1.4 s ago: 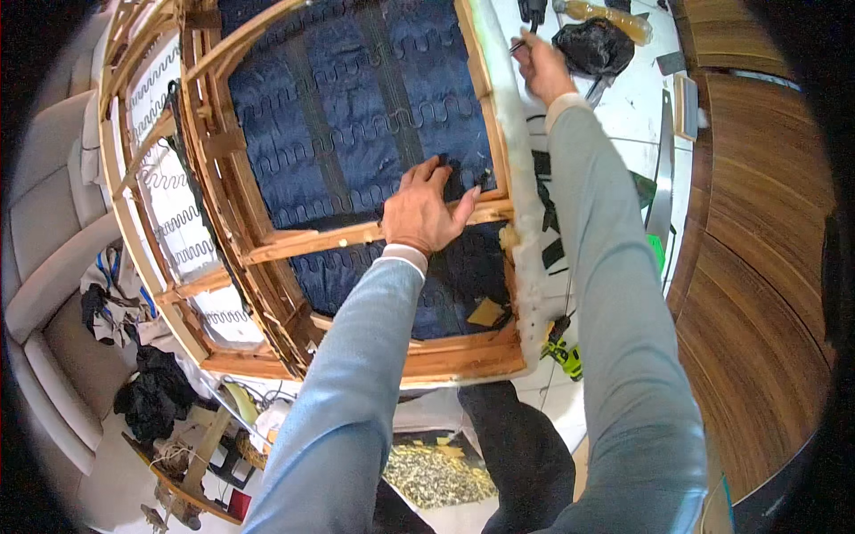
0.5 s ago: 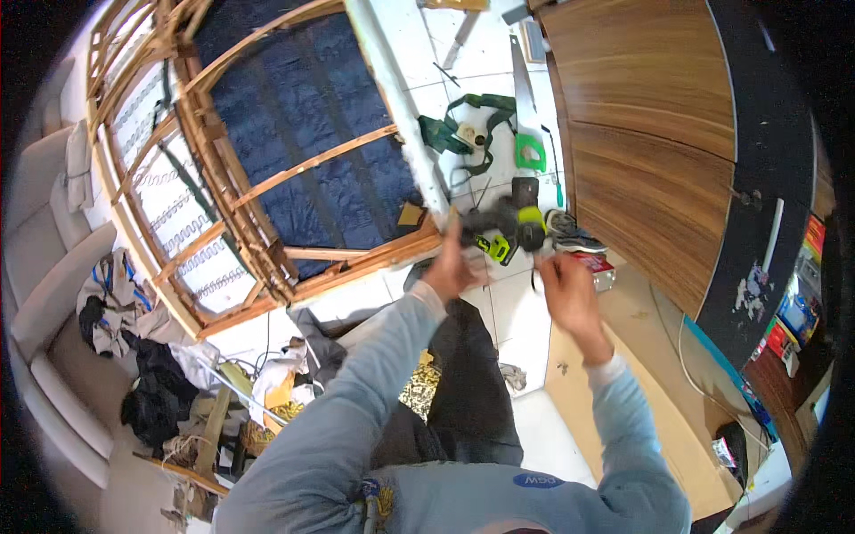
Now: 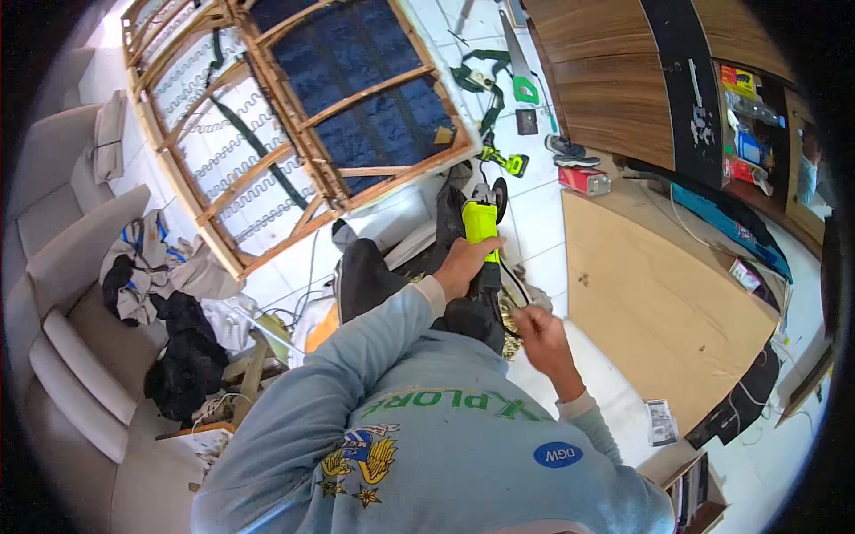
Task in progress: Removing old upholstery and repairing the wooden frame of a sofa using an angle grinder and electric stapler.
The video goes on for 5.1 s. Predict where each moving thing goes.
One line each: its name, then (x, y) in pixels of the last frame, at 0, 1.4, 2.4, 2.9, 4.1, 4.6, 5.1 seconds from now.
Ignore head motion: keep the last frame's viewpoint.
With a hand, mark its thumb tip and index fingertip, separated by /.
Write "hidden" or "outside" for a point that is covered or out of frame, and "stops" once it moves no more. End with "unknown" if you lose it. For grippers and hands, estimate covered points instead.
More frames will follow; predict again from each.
neon green corded angle grinder: (481, 232) (535, 272) (188, 346) (187, 395) (291, 277) (333, 276) (310, 286)
cream extension socket block: (480, 80) (480, 80) (483, 102) (484, 114) (502, 184) (542, 204) (497, 307)
left hand: (501, 236)/(493, 244) (501, 123)/(489, 118) (153, 349)/(172, 323) (162, 409)/(164, 372) (245, 250)/(286, 235) (296, 242)/(338, 236) (273, 260)/(305, 250)
right hand: (514, 315)/(522, 324) (540, 274)/(525, 277) (397, 303)/(403, 291) (516, 257)/(533, 262) (580, 343)/(578, 355) (620, 292)/(629, 281) (577, 416)/(583, 426)

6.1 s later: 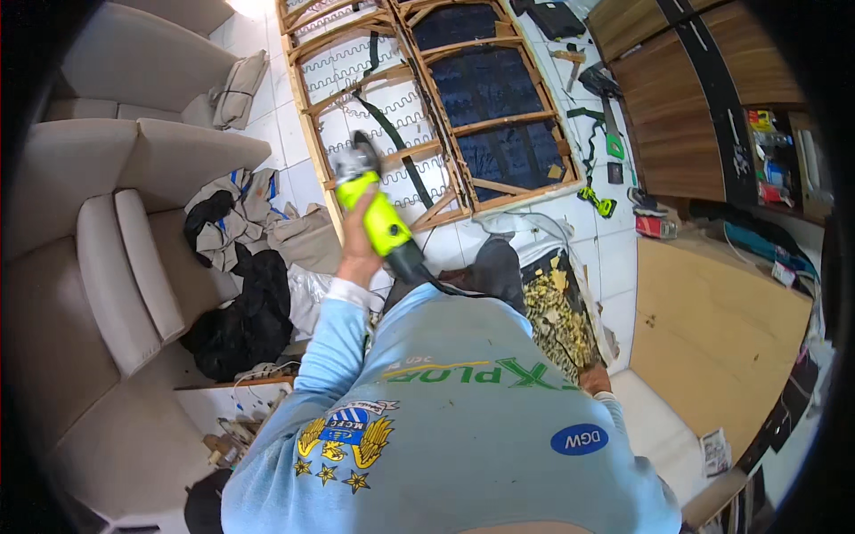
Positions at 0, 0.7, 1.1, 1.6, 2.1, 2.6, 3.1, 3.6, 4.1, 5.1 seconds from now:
neon green corded angle grinder: (378, 216) (170, 231) (235, 223) (292, 232) (275, 197) (257, 145) (248, 131) (291, 132) (357, 129) (421, 128)
cream extension socket block: hidden hidden (554, 367) (422, 234) (422, 234) hidden hidden hidden hidden hidden
left hand: (372, 186)/(380, 186) (145, 224)/(164, 210) (220, 204)/(237, 202) (291, 209)/(300, 204) (279, 169)/(286, 168) (278, 127)/(280, 131) (269, 121)/(272, 124) (304, 134)/(304, 131) (366, 137)/(362, 130) (410, 132)/(415, 129)
right hand: (579, 376)/(585, 375) (589, 369)/(590, 373) (510, 476)/(509, 484) (461, 344)/(487, 322) (288, 255)/(300, 204) (229, 192)/(263, 164) (216, 173)/(251, 154) (266, 152)/(299, 150) (328, 136)/(352, 144) (403, 125)/(415, 137)

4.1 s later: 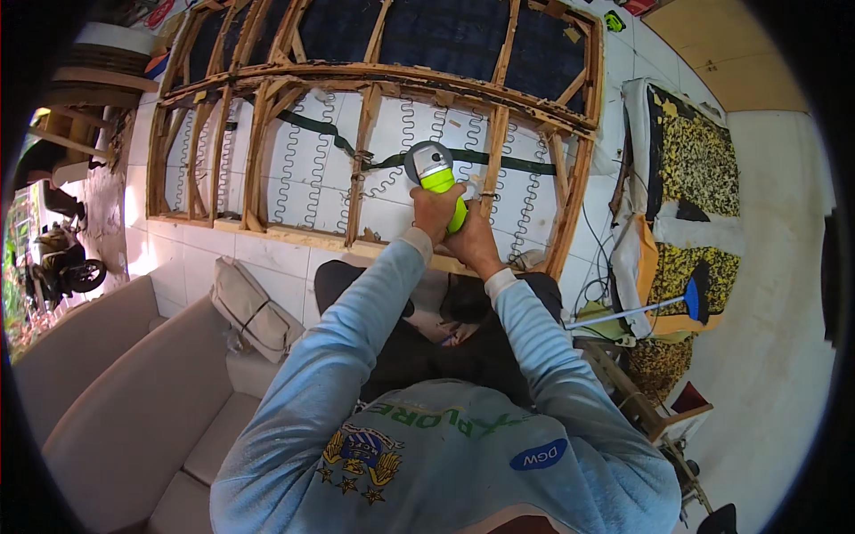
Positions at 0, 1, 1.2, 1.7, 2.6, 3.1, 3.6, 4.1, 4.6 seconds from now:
neon green corded angle grinder: (441, 190) (453, 124) (458, 121) stops
left hand: (461, 184)/(436, 186) (456, 137)/(444, 133) (457, 134)/(447, 131) stops
right hand: (434, 231)/(462, 206) (437, 141)/(456, 138) (441, 138)/(458, 135) stops

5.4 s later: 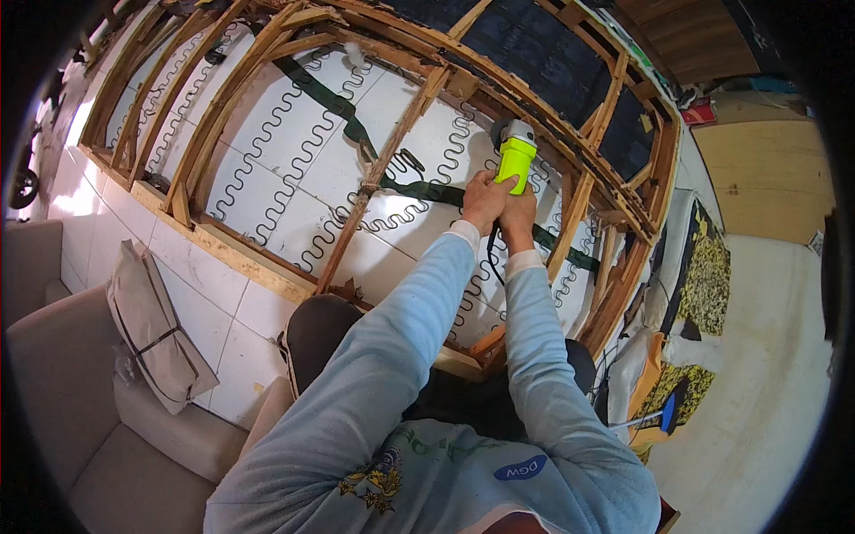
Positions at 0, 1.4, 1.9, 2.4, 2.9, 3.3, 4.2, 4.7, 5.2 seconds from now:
neon green corded angle grinder: (516, 160) (526, 167) (527, 169) (543, 176) (537, 173) (537, 172) (530, 168) (529, 166) (521, 164)
left hand: (514, 179)/(494, 173) (525, 188)/(504, 181) (527, 188)/(506, 182) (541, 195)/(522, 187) (534, 192)/(517, 184) (534, 190)/(516, 182) (528, 186)/(511, 180) (527, 183)/(508, 178) (521, 182)/(504, 177)
right hand: (490, 179)/(507, 181) (501, 192)/(518, 189) (500, 189)/(518, 191) (515, 194)/(529, 197) (509, 190)/(525, 194) (509, 189)/(524, 194) (503, 185)/(521, 190) (502, 184)/(519, 187) (497, 183)/(515, 185)

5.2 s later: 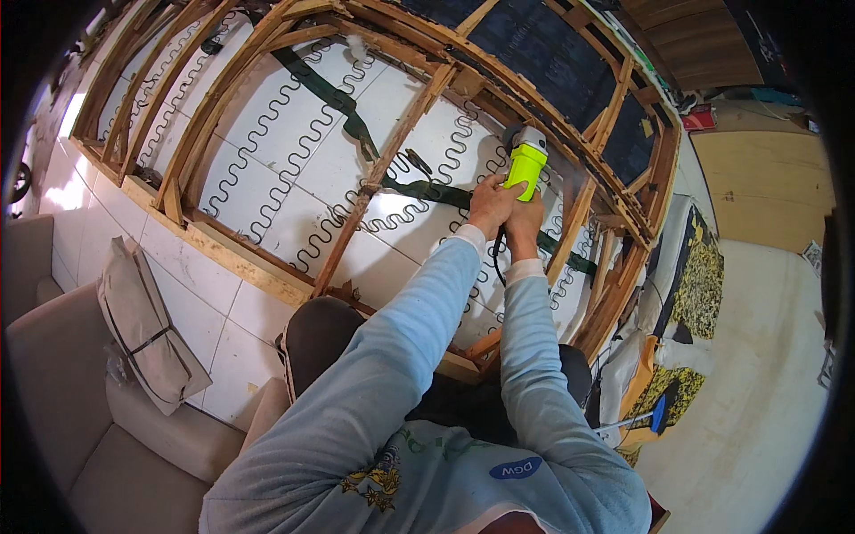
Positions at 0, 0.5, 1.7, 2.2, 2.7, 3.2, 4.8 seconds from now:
neon green corded angle grinder: (525, 166) (516, 159) (499, 162) (501, 161) (504, 164) (518, 168) (487, 142)
left hand: (525, 184)/(507, 178) (516, 178)/(500, 173) (499, 181)/(488, 176) (499, 179)/(488, 174) (501, 180)/(490, 175) (516, 185)/(503, 180) (375, 216)/(361, 187)
right hand: (500, 184)/(517, 187) (496, 180)/(513, 182) (490, 185)/(507, 181) (486, 184)/(505, 181) (488, 184)/(506, 182) (506, 188)/(519, 187) (457, 164)/(477, 164)

